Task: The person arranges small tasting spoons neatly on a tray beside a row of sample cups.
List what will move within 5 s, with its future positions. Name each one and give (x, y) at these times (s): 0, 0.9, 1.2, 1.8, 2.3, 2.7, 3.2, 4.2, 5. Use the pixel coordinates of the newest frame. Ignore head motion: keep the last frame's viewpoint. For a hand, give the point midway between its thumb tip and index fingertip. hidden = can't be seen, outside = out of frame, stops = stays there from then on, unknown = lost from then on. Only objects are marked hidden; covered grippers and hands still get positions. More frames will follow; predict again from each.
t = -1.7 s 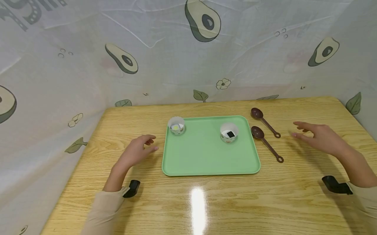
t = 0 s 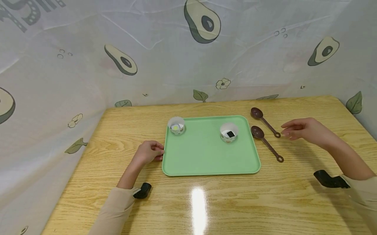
dark brown plastic spoon: (266, 143) (266, 143) (266, 143) (266, 143) (266, 143) (267, 143) (269, 141) (263, 130) (252, 130)
right hand: (279, 130) (266, 137) (264, 139) (262, 140) (262, 141) (263, 141) (265, 137) (259, 128) (248, 128)

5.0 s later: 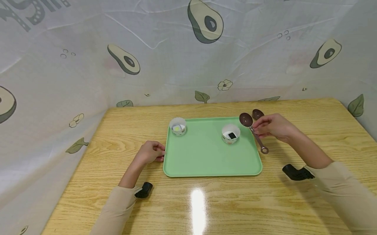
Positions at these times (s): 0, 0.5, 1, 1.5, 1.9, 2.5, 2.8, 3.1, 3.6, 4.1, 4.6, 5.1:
dark brown plastic spoon: (254, 132) (248, 133) (245, 133) (240, 133) (234, 131) (228, 131) (225, 131) (222, 131) (216, 133) (209, 135) (204, 139) (200, 141)
right hand: (250, 129) (245, 130) (240, 130) (235, 130) (231, 128) (224, 128) (220, 128) (218, 129) (211, 130) (205, 132) (200, 136) (196, 138)

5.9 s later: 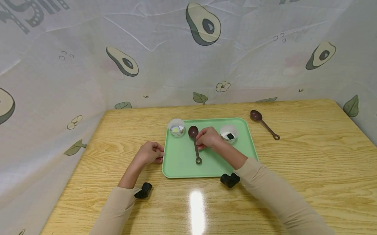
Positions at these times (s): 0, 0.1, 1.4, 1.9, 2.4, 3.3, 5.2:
right hand: (192, 142) (192, 143) (193, 140) (195, 135) (199, 128) (209, 120) (239, 114)

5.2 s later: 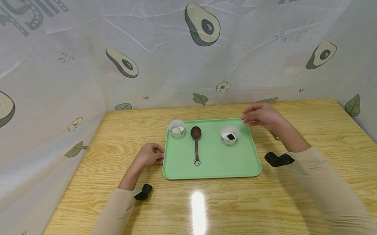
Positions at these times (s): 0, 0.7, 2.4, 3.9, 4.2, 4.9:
right hand: (239, 115) (253, 114) (263, 118) (259, 123) stops

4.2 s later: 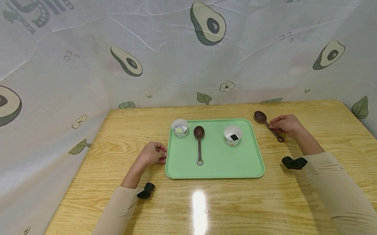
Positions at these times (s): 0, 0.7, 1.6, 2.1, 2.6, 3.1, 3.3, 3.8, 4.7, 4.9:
dark brown plastic spoon: (269, 126) (268, 126) (268, 127) (269, 126) (267, 125) (263, 127) (262, 129) (256, 132) (251, 137) (250, 138)
right hand: (263, 125) (263, 125) (263, 125) (264, 124) (262, 124) (259, 126) (257, 127) (252, 131) (246, 135) (246, 136)

